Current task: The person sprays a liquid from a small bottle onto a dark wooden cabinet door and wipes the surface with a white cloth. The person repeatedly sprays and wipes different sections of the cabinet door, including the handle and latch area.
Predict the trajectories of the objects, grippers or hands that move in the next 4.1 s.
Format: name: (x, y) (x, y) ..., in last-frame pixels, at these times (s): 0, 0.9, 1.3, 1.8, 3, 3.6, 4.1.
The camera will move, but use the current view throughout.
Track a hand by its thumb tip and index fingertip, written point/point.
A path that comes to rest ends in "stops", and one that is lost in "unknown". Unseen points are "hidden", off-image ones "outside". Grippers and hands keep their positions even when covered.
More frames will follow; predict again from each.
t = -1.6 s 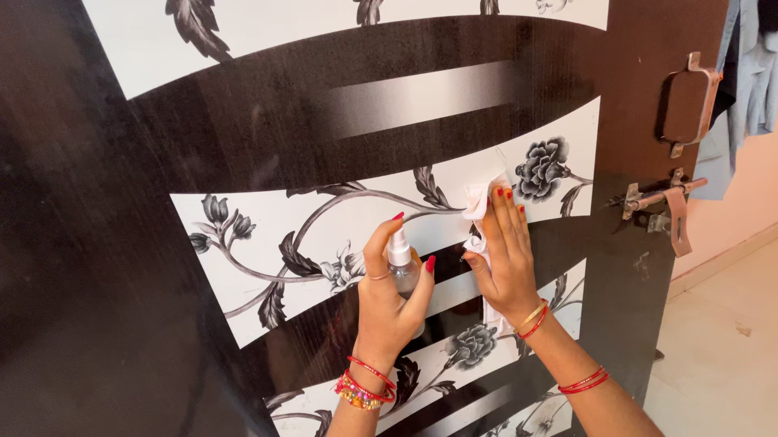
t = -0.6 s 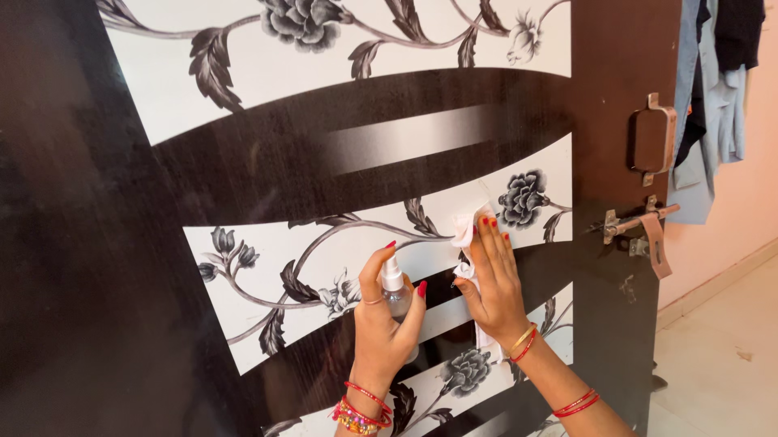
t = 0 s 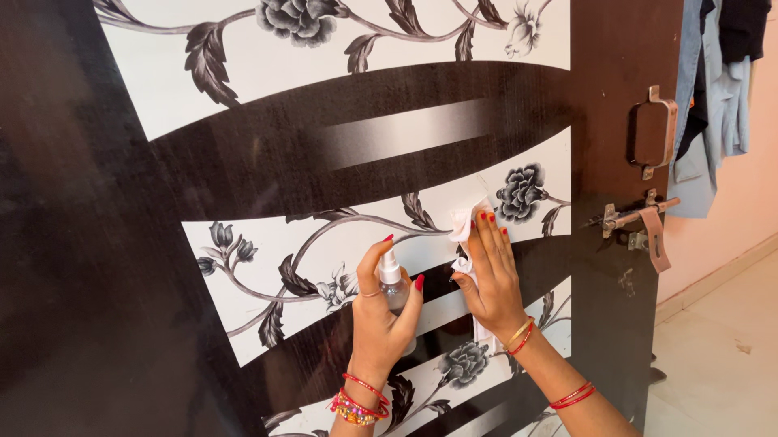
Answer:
small clear spray bottle: (395, 295) (400, 296) (369, 340) (332, 365) (416, 316) (383, 301) hidden
white cloth: (467, 243) (451, 249) (493, 224) (396, 275) (483, 234) (450, 221) (500, 251)
left hand: (415, 284)/(385, 241) (419, 282)/(386, 232) (392, 328)/(361, 275) (354, 345)/(315, 298) (438, 296)/(402, 250) (402, 278)/(364, 233) (496, 253)/(489, 201)
right hand: (454, 273)/(471, 226) (436, 279)/(453, 231) (475, 226)/(499, 183) (382, 314)/(386, 264) (465, 252)/(481, 206) (442, 243)/(453, 196) (483, 292)/(498, 253)

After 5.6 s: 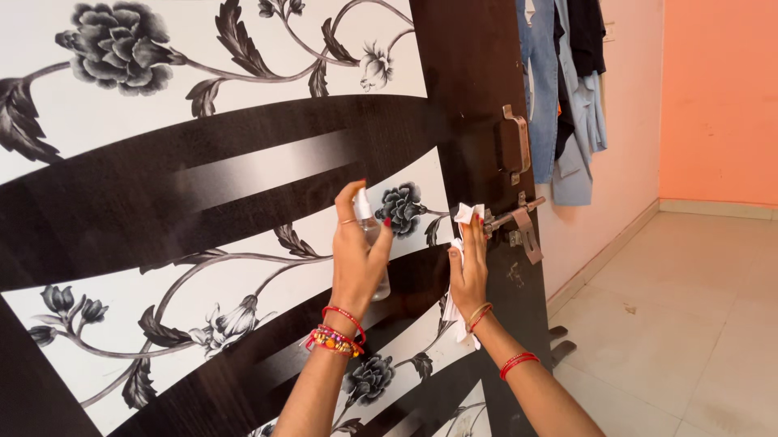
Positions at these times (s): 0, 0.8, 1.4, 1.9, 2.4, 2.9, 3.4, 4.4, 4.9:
small clear spray bottle: (371, 237) (373, 290) (376, 281) (305, 298) (223, 380) outside outside outside outside
white cloth: (462, 255) (393, 229) (492, 161) (339, 237) (332, 178) (204, 163) outside (317, 239) (357, 365)
left hand: (383, 222)/(358, 183) (388, 276)/(364, 232) (392, 270)/(370, 227) (328, 283)/(289, 248) (248, 354)/(198, 319) outside outside outside/(201, 433) (360, 432)/(328, 400)
right hand: (453, 247)/(468, 218) (388, 260)/(383, 226) (492, 149)/(512, 130) (341, 277)/(316, 252) (297, 223)/(311, 172) (170, 226)/(146, 177) outside (299, 292)/(295, 250) (364, 395)/(345, 385)

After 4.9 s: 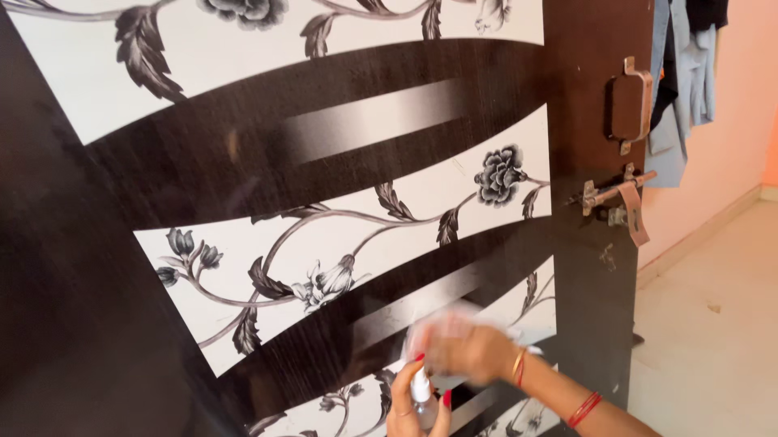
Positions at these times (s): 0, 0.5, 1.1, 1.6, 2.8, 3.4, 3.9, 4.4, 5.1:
small clear spray bottle: (424, 407) (328, 396) outside outside outside outside (317, 330) (342, 326) (359, 319)
white cloth: (440, 330) (346, 320) (256, 207) outside (171, 202) (306, 284) (307, 284) (295, 322) (318, 354)
left hand: (443, 395)/(414, 360) (355, 370)/(302, 347) (207, 398)/(120, 378) outside outside (307, 424)/(230, 402) (339, 306)/(274, 280) (349, 317)/(304, 273) outside
right hand: (445, 360)/(428, 348) (351, 368)/(320, 358) (250, 293)/(215, 254) outside (168, 281)/(118, 237) (284, 366)/(265, 319) (353, 329)/(323, 274) (350, 358)/(319, 285) (354, 349)/(341, 272)

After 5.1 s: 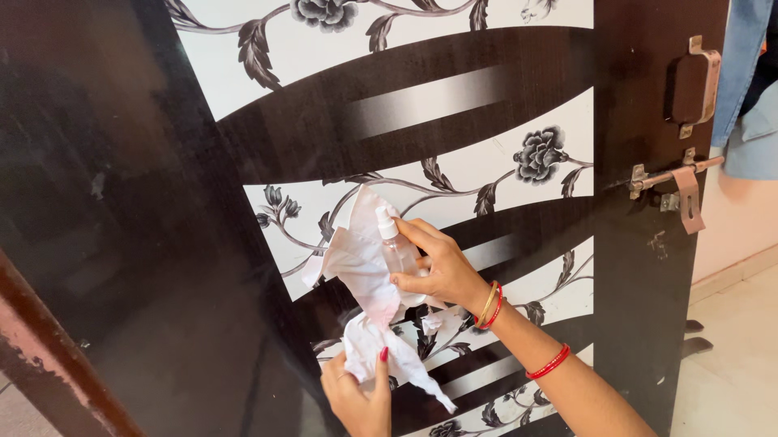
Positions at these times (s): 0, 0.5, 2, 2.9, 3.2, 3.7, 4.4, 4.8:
small clear spray bottle: (400, 257) (403, 255) (481, 309) (508, 294) (499, 289) (494, 282) (500, 312) (530, 301)
white cloth: (367, 285) (368, 285) (376, 241) (361, 232) (219, 230) (264, 223) (252, 386) (386, 218)
left hand: (378, 357)/(352, 353) (354, 295)/(348, 281) (401, 253)/(400, 223) (435, 240)/(393, 200) (300, 203)/(235, 185) (345, 215)/(289, 181) (288, 354)/(233, 363) (433, 226)/(407, 189)
right hand: (394, 279)/(389, 221) (398, 276)/(391, 220) (466, 307)/(473, 256) (481, 297)/(503, 231) (472, 295)/(493, 230) (470, 286)/(491, 226) (477, 318)/(485, 263) (505, 304)/(521, 249)

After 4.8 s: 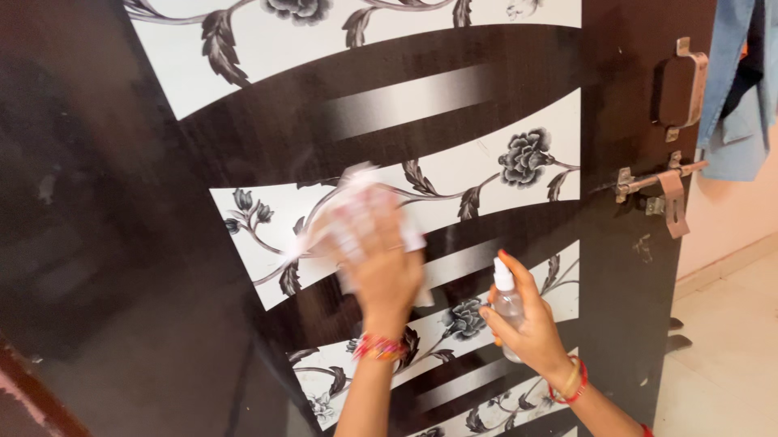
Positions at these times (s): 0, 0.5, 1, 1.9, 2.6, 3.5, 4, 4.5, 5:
small clear spray bottle: (509, 310) (566, 339) (563, 331) (486, 326) (535, 292) (573, 290) (586, 259) (652, 310) (676, 309)
white cloth: (359, 225) (440, 273) (237, 244) (184, 252) (449, 185) (435, 171) (371, 132) (562, 121) (661, 127)
left hand: (409, 232)/(380, 195) (460, 307)/(473, 263) (299, 228)/(251, 200) (265, 241)/(208, 208) (480, 219)/(487, 168) (464, 205)/(470, 156) (429, 157)/(404, 109) (572, 160)/(591, 104) (665, 153)/(682, 120)
right hand: (484, 313)/(501, 256) (538, 341)/(564, 285) (536, 333)/(561, 278) (460, 330)/(479, 270) (508, 294)/(533, 236) (547, 290)/(573, 235) (561, 259)/(592, 208) (623, 304)/(668, 256) (652, 301)/(702, 258)

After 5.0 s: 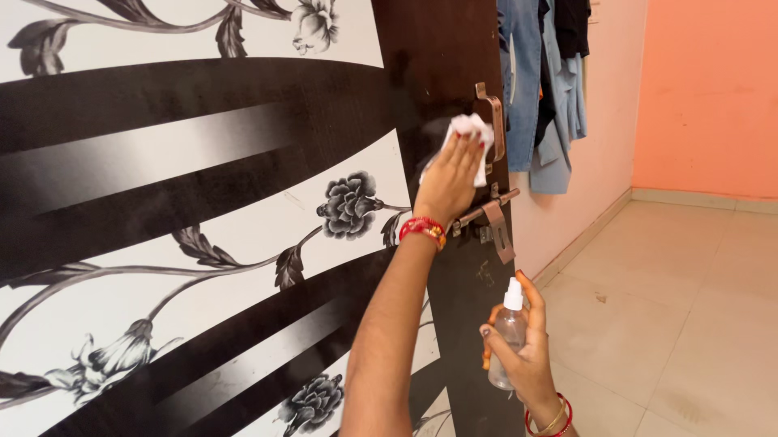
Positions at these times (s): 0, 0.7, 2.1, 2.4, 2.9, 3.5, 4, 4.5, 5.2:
small clear spray bottle: (509, 334) (523, 347) (493, 375) (487, 391) (449, 432) outside (418, 434) (414, 294) (525, 342)
white cloth: (464, 146) (488, 183) (359, 216) (129, 365) outside (256, 327) outside (343, 244) (464, 131)
metal sliding latch bolt with hasp: (492, 211) (498, 229) (480, 200) stops
left hand: (473, 171)/(479, 138) (499, 199)/(501, 182) (371, 258)/(372, 211) (214, 362)/(149, 327) outside (287, 344)/(273, 302) outside (340, 281)/(369, 225) (473, 150)/(479, 121)
right hand: (488, 330)/(519, 275) (500, 343)/(534, 291) (465, 376)/(490, 304) (458, 392)/(481, 315) outside/(434, 350) outside/(431, 365) outside/(400, 364) (392, 294)/(413, 237) (501, 338)/(536, 284)

